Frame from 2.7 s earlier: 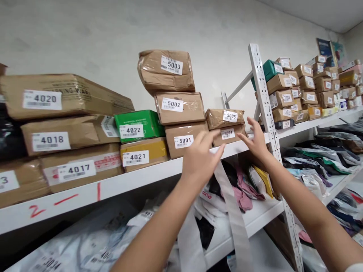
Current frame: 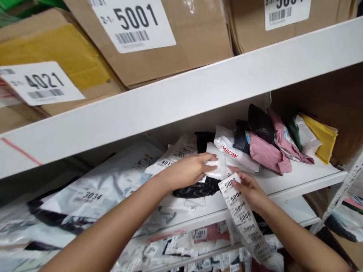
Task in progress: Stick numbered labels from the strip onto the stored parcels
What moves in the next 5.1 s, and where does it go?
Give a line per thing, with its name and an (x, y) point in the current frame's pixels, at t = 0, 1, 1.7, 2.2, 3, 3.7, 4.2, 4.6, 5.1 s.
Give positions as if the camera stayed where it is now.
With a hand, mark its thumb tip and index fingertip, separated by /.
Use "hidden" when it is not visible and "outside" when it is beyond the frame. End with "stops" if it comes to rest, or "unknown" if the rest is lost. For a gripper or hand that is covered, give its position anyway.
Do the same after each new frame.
strip of numbered labels: (243, 218) (255, 194) (250, 193) (245, 216) outside (220, 225) (228, 221) (244, 227) (250, 223)
small white mailer bag: (216, 162) (224, 166) (227, 165) (224, 166) (232, 178) (227, 189) stops
left hand: (203, 171)/(219, 173) (198, 171)/(215, 173) (206, 175)/(216, 174) (224, 166)/(219, 175) (218, 162)/(218, 167) (221, 169)/(217, 169) (217, 165)/(214, 168) (213, 155)/(214, 153) (226, 167)/(231, 166)
right hand: (233, 183)/(233, 183) (260, 163)/(253, 161) (254, 164)/(249, 164) (238, 175)/(236, 175) (249, 220)/(251, 223) (219, 166)/(217, 174) (216, 175)/(221, 180) (233, 181)/(240, 187) (245, 165)/(245, 170)

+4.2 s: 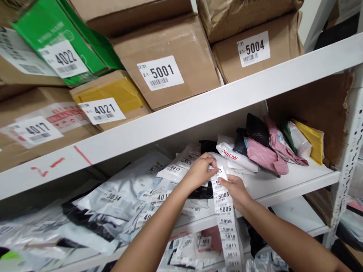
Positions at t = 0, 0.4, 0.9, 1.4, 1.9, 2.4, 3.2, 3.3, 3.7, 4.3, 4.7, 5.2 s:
strip of numbered labels: (226, 215) (239, 217) (246, 215) (246, 216) (245, 214) (249, 220) (233, 199) (233, 200) (244, 215) (267, 205) (271, 199) (255, 205)
white mailer with red lettering: (234, 154) (234, 154) (234, 154) (234, 154) (234, 154) (234, 154) (234, 150) (232, 151) (232, 153) (229, 144) stops
small dark gray mailer: (240, 141) (240, 141) (240, 141) (240, 141) (240, 141) (240, 141) (240, 141) (240, 141) (240, 141) (244, 144) (240, 154) (244, 140)
left hand: (217, 168)/(215, 170) (214, 158)/(215, 156) (226, 169)/(231, 169) (232, 167)/(235, 163) (230, 161)/(228, 163) (223, 162)/(219, 147) (226, 153)/(221, 157) (224, 153)/(221, 157) (225, 156)/(222, 155) (237, 149)/(241, 147) (241, 160)/(244, 160) (247, 155)/(240, 155)
right hand: (216, 175)/(221, 181) (230, 180)/(237, 187) (241, 166)/(242, 171) (234, 161)/(236, 171) (231, 170)/(234, 171) (236, 188)/(236, 186) (224, 158)/(229, 167) (223, 160)/(226, 167) (225, 171)/(225, 173) (258, 162)/(259, 165) (259, 164)/(258, 162) (246, 159)/(249, 168)

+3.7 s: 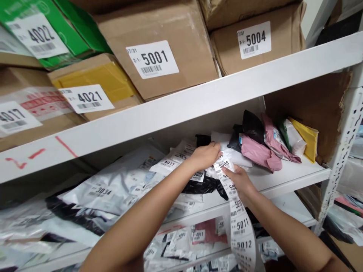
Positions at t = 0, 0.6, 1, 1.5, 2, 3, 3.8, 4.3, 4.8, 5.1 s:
strip of numbered labels: (238, 212) (261, 201) (265, 196) (249, 201) (247, 203) (285, 204) (265, 202) (269, 194) (261, 193) (269, 195)
white mailer with red lettering: (228, 150) (222, 140) stops
small dark gray mailer: (236, 138) (241, 142) (237, 151) (240, 137) (246, 153) stops
pink mailer bag: (260, 153) (260, 153) (260, 153) (260, 153) (260, 153) (266, 146) (270, 153) (267, 154) stops
left hand: (221, 153)/(217, 152) (233, 146)/(237, 144) (236, 157)/(240, 158) (242, 152)/(236, 152) (240, 152)/(236, 153) (254, 147)/(254, 154) (254, 151)/(252, 151) (254, 135)/(252, 139) stops
right hand: (220, 168)/(220, 169) (254, 160)/(254, 163) (254, 161)/(253, 159) (242, 156)/(245, 165) (243, 163)/(253, 174) (276, 154)/(272, 157) (261, 164)/(271, 178) (269, 135)/(267, 139) (256, 134)/(259, 141) (257, 139)/(263, 147)

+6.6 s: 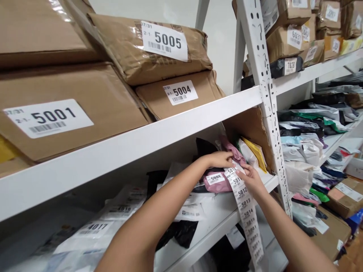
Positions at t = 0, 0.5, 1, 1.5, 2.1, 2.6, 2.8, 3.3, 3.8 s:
strip of numbered labels: (248, 214) (247, 212) (245, 214) (244, 209) (260, 203) (243, 204) (243, 207) (260, 200) (246, 195)
green mailer bag: (240, 151) (240, 151) (240, 151) (240, 151) (240, 151) (240, 151) (240, 151) (236, 143) (232, 138)
left hand: (235, 165)/(232, 165) (232, 161)/(230, 164) (231, 163)/(232, 164) (229, 162)/(232, 162) (230, 162)/(233, 165) (227, 159)/(228, 159) (226, 158)/(226, 158) (231, 155)/(235, 150) (234, 153)/(233, 157)
right hand: (235, 171)/(238, 166) (231, 163)/(233, 166) (230, 164)/(235, 169) (232, 166)/(241, 173) (245, 156)/(243, 160) (230, 163)/(234, 171) (230, 166)/(237, 174) (252, 170)/(253, 173) (236, 157)/(236, 162)

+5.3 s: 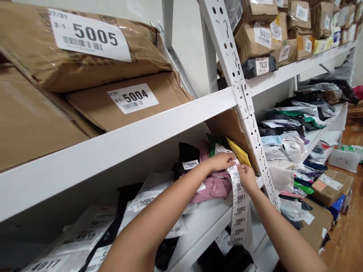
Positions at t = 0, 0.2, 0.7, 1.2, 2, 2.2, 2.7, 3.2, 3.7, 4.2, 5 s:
strip of numbered labels: (240, 202) (241, 200) (254, 206) (259, 207) (243, 199) (255, 211) (252, 197) (245, 189) (249, 204) (254, 212) (263, 226)
yellow mailer envelope: (239, 153) (239, 153) (239, 153) (240, 164) (229, 150) (234, 163) (230, 153) (235, 151) stops
left hand: (234, 164)/(232, 164) (235, 162)/(233, 162) (236, 163)/(234, 161) (233, 167)/(238, 167) (235, 161)/(233, 161) (235, 160)/(234, 153) (234, 166)/(235, 171) (237, 161)/(235, 163) (237, 163)/(235, 163) (228, 169)/(241, 169) (236, 190)/(248, 177)
right hand: (235, 163)/(238, 170) (233, 164)/(238, 171) (239, 174)/(242, 181) (253, 185)/(250, 184) (235, 169)/(239, 177) (241, 181)/(249, 189) (245, 171)/(244, 174) (240, 165)/(243, 174) (251, 195)/(255, 211) unknown

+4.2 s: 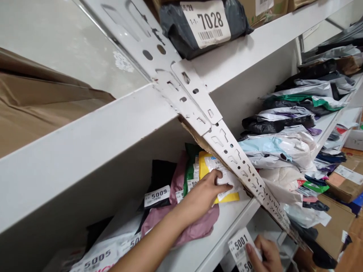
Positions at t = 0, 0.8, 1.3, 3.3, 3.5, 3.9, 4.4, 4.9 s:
strip of numbered labels: (251, 252) outside outside outside outside outside outside outside
left hand: (214, 193)/(233, 189) (216, 240)/(233, 219) outside outside unknown

